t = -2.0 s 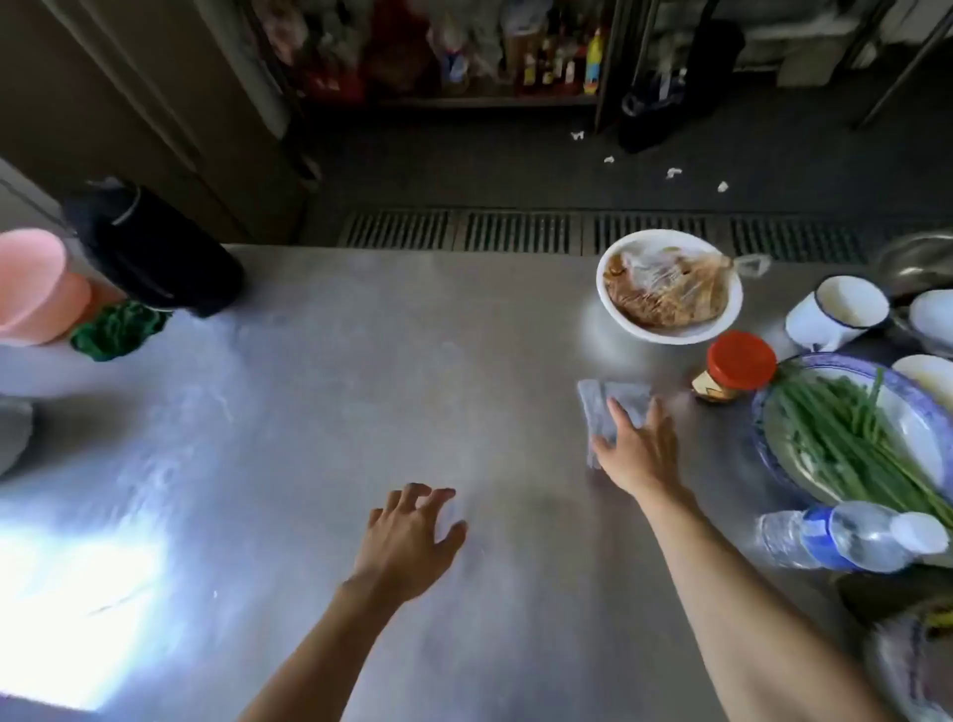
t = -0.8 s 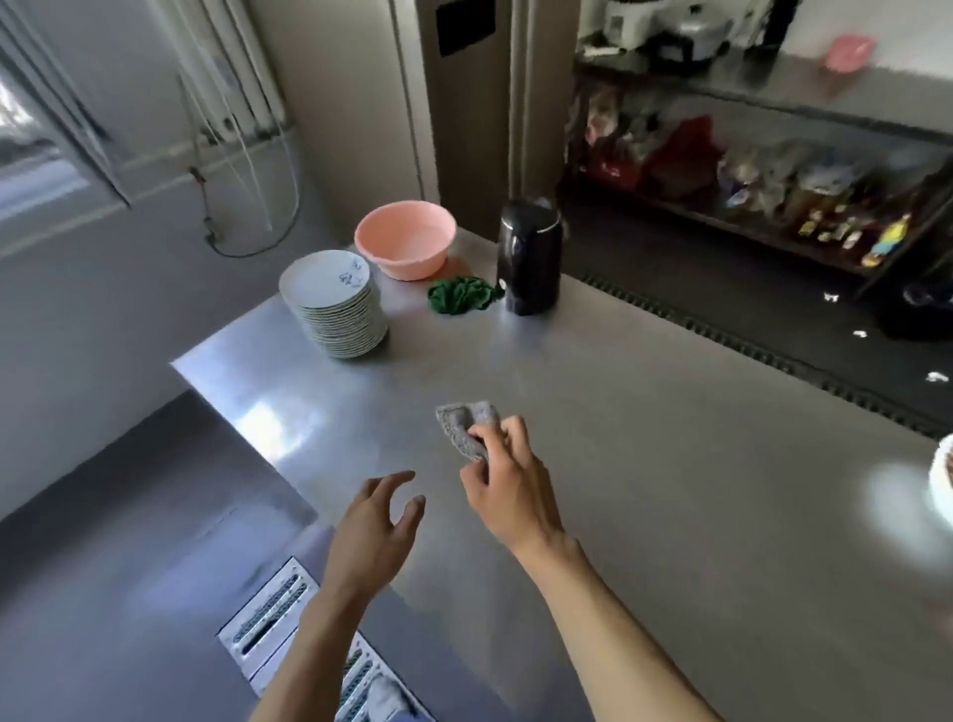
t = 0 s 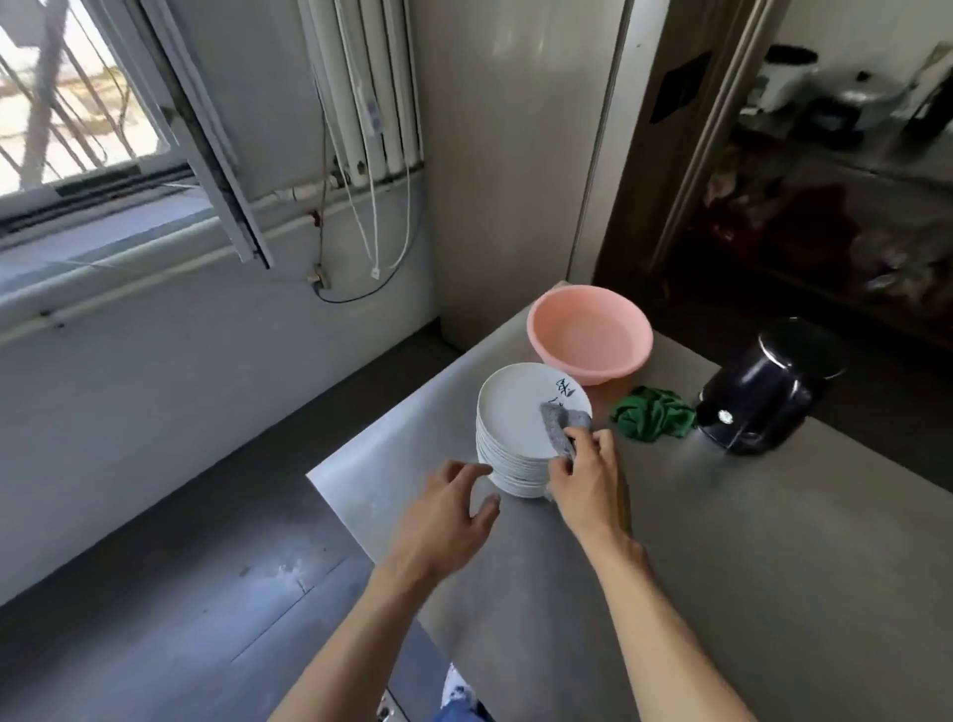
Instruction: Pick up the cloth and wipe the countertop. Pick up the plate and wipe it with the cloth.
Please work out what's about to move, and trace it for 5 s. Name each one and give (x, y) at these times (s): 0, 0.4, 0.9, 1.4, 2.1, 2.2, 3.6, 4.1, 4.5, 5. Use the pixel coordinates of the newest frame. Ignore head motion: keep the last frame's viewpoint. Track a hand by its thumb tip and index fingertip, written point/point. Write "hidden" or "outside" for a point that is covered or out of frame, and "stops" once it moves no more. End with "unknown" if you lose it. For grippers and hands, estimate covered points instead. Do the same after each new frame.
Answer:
gray cloth: (564, 427) (558, 403) (563, 404) (557, 401) (652, 526) (655, 565) (608, 590) (604, 586) (620, 596) (617, 594)
white plate with black calligraphy: (533, 409) (526, 408) (526, 408) (524, 401) (656, 563) (664, 600) (627, 607) (625, 614) (620, 623) (623, 621)
left hand: (494, 492)/(490, 463) (488, 407)/(480, 386) (480, 401)/(489, 397) (488, 394)/(487, 380) (601, 534)/(611, 522) (604, 562)/(614, 550) (568, 577)/(584, 561) (569, 586)/(583, 563) (571, 587)/(595, 566) (573, 597)/(594, 572)
right hand: (564, 461)/(565, 436) (552, 426)/(556, 408) (550, 423)/(561, 405) (546, 420)/(560, 404) (627, 552)/(653, 518) (645, 588)/(662, 556) (572, 623)/(589, 594) (586, 607)/(604, 571) (595, 625)/(618, 585) (604, 604)/(625, 579)

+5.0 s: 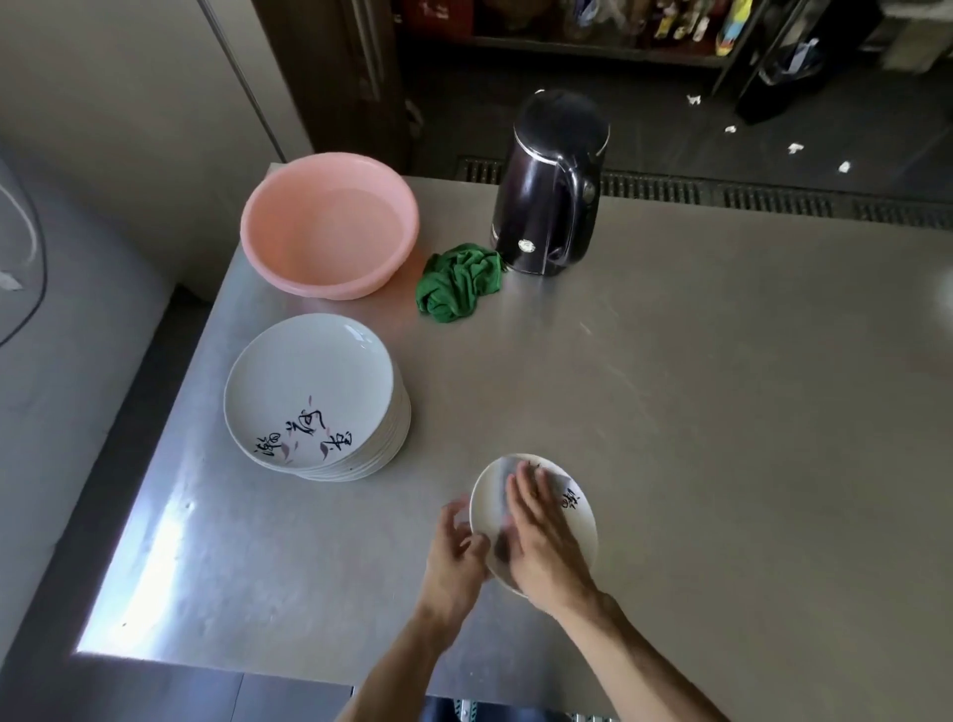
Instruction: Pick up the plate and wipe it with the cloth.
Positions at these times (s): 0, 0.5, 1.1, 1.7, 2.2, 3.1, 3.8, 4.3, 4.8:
gray cloth: (517, 499) (553, 489) (542, 491) (534, 498) (497, 515) (536, 491) (476, 526) (541, 507) (496, 541)
white plate with black calligraphy: (533, 524) (521, 524) (520, 544) (526, 553) (531, 548) (507, 543) (523, 552) (510, 559) (516, 522)
left hand: (478, 543)/(485, 503) (482, 569)/(488, 521) (483, 553)/(495, 506) (476, 564)/(466, 554) (480, 565)/(501, 518) (480, 575)/(482, 522) (483, 584)/(497, 528) (457, 573)/(458, 542) (471, 531)/(472, 501)
right hand: (510, 519)/(516, 478) (538, 510)/(555, 465) (518, 520)/(524, 479) (518, 529)/(526, 475) (507, 541)/(505, 489) (529, 522)/(541, 469) (488, 575)/(478, 523) (537, 544)/(533, 489) (504, 575)/(486, 535)

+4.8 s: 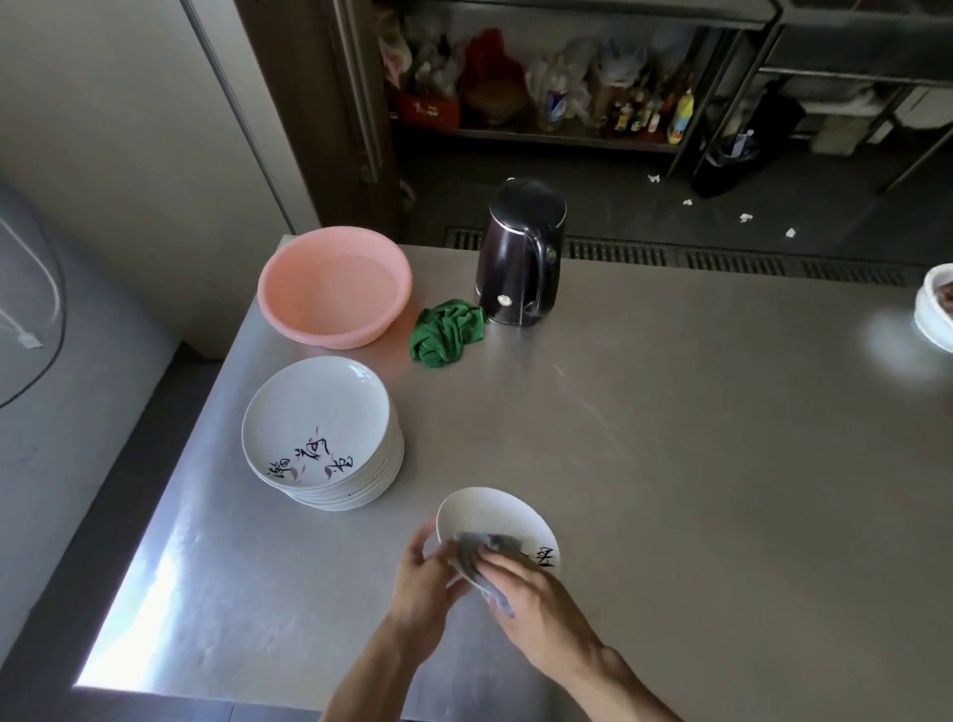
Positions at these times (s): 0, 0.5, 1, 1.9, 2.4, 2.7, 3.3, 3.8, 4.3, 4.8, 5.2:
gray cloth: (481, 557) (579, 527) (580, 516) (476, 549) (496, 492) (473, 507) (503, 487) (482, 521) (503, 507) (487, 499) (497, 499)
white plate with black calligraphy: (499, 539) (518, 534) (506, 551) (496, 550) (491, 562) (491, 580) (505, 561) (515, 567) (505, 565) (475, 564) (475, 561)
left hand: (458, 548)/(459, 522) (441, 555)/(445, 554) (466, 545)/(474, 556) (454, 546)/(472, 544) (469, 554)/(474, 538) (475, 560)/(483, 546) (474, 577)/(476, 554) (474, 588)/(484, 548) (475, 585)/(479, 564) (461, 559)/(467, 556) (468, 572)/(480, 568)
right hand: (488, 588)/(471, 551) (551, 525)/(548, 506) (575, 518)/(568, 507) (477, 604)/(475, 544) (497, 512)/(497, 480) (480, 539)/(474, 502) (514, 505)/(511, 486) (461, 575)/(447, 531) (481, 551)/(499, 496) (490, 524)/(494, 487) (506, 509)/(502, 485)

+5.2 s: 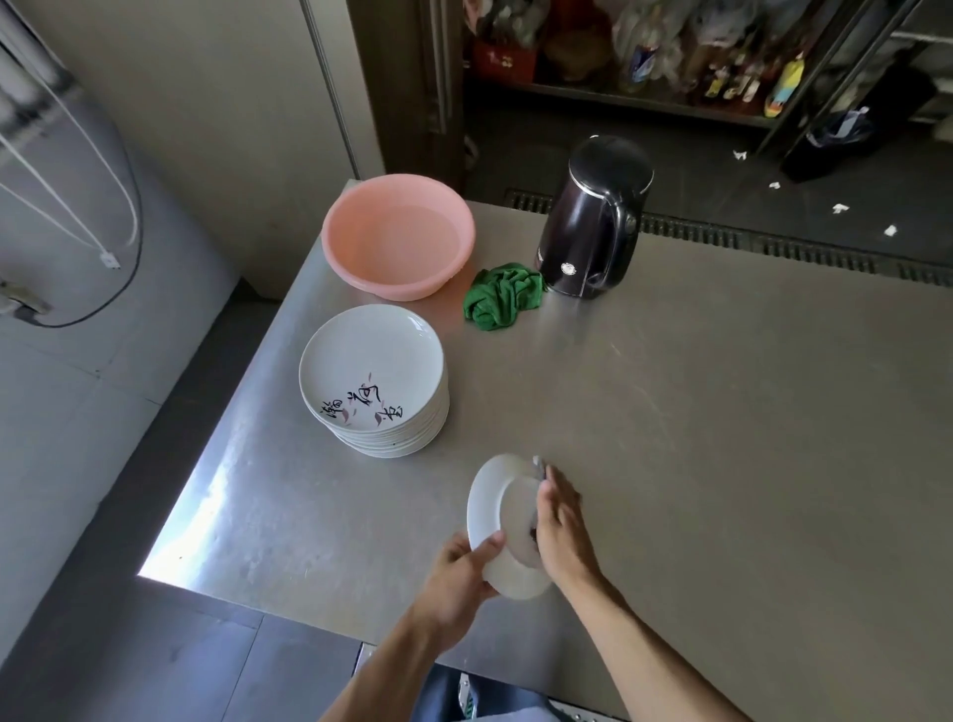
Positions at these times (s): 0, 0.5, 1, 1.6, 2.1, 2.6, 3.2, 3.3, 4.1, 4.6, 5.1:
gray cloth: (539, 470) (506, 476) (502, 473) (504, 457) (491, 489) (514, 480) (516, 460) (489, 485) (511, 464) (544, 478) (569, 500)
white plate with black calligraphy: (511, 527) (523, 542) (526, 539) (513, 531) (533, 536) (537, 544) (515, 525) (540, 533) (520, 532) (514, 523) (526, 490)
left hand: (503, 536)/(514, 534) (503, 536)/(508, 504) (505, 533)/(518, 500) (504, 531)/(507, 509) (510, 541)/(521, 516) (504, 541)/(514, 519) (505, 539)/(505, 520) (502, 528)/(508, 509) (509, 530)/(518, 501) (496, 528)/(503, 503) (490, 464)/(491, 451)
right hand: (548, 482)/(545, 457) (503, 513)/(493, 476) (513, 498)/(494, 466) (515, 491)/(504, 455) (492, 530)/(483, 489) (522, 497)/(510, 470) (530, 488)/(524, 454) (493, 511)/(479, 477) (521, 492)/(511, 458) (537, 503)/(544, 476) (559, 483)/(551, 471)

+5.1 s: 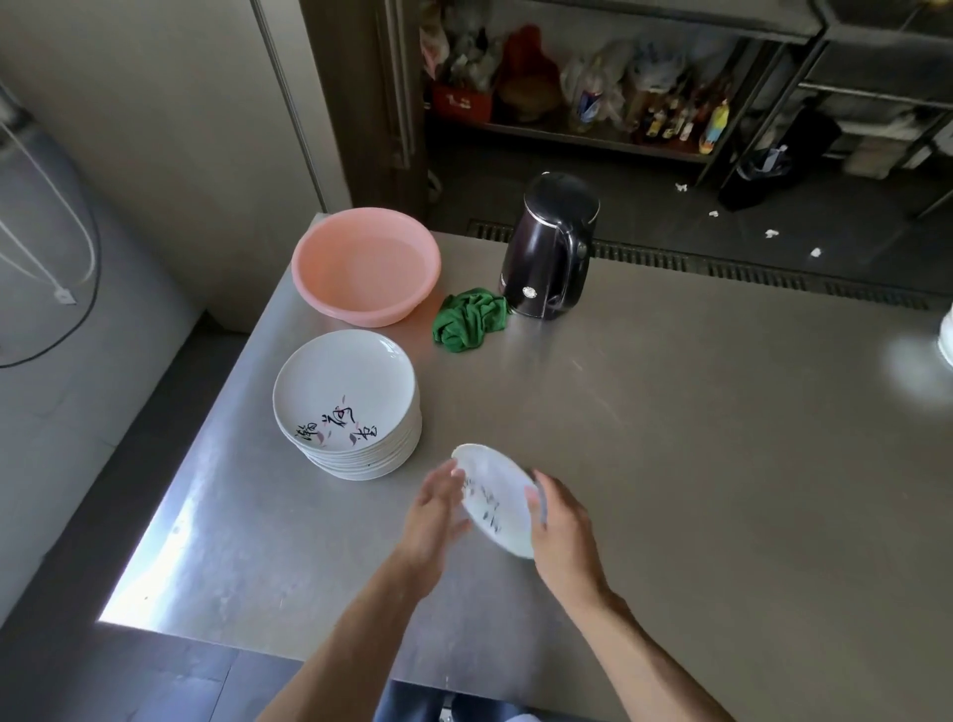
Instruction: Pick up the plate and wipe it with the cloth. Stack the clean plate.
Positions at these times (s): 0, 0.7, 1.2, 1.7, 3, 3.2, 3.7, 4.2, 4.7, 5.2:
gray cloth: (539, 506) (497, 484) (504, 479) (550, 468) (425, 395) (472, 384) (557, 467) (546, 535) (535, 528) (524, 516)
white plate with black calligraphy: (499, 500) (525, 507) (514, 474) (529, 420) stops
white plate with black calligraphy: (344, 392) (344, 392) (344, 392) (344, 392) (355, 391) (399, 370) (545, 505) (514, 566) (508, 555) (517, 558)
left hand: (463, 477)/(464, 466) (470, 494)/(498, 504) (462, 475)/(486, 483) (499, 456)/(497, 442) (282, 389)/(291, 379) (334, 361)/(335, 352) (491, 474)/(510, 456) (462, 541)/(482, 521) (456, 541)/(476, 518) (467, 541)/(476, 519)
right hand: (529, 491)/(522, 480) (481, 526)/(480, 489) (493, 509)/(484, 487) (565, 449)/(535, 438) (441, 368)/(424, 376) (488, 354)/(471, 363) (522, 502)/(535, 460) (512, 572)/(525, 527) (515, 566)/(516, 525) (494, 553)/(499, 513)

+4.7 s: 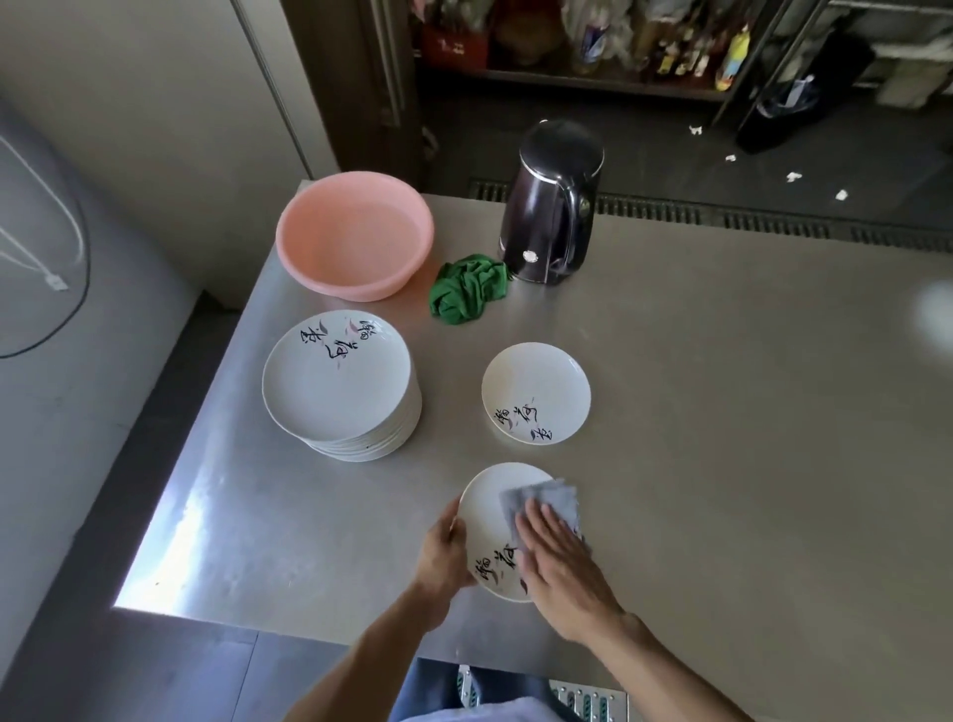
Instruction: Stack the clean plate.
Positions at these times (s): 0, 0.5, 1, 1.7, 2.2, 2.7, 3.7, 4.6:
gray cloth: (541, 505) (529, 493) (490, 493) (529, 493) (515, 498) (530, 495) (473, 506) (502, 492)
white plate with black calligraphy: (514, 531) (523, 535) (517, 533) (521, 541) (524, 550) (517, 543) (504, 534) (497, 527)
left hand: (460, 521)/(479, 497) (470, 522)/(480, 498) (471, 538)/(466, 525) (466, 559)/(486, 509) (481, 561)/(490, 521) (466, 561)/(479, 514) (469, 541)/(452, 541) (453, 554)/(448, 532)
right hand: (521, 544)/(522, 502) (499, 532)/(503, 490) (488, 528)/(480, 492) (510, 524)/(510, 489) (501, 525)/(498, 492) (508, 517)/(515, 489) (466, 532)/(461, 500) (479, 512)/(489, 488)

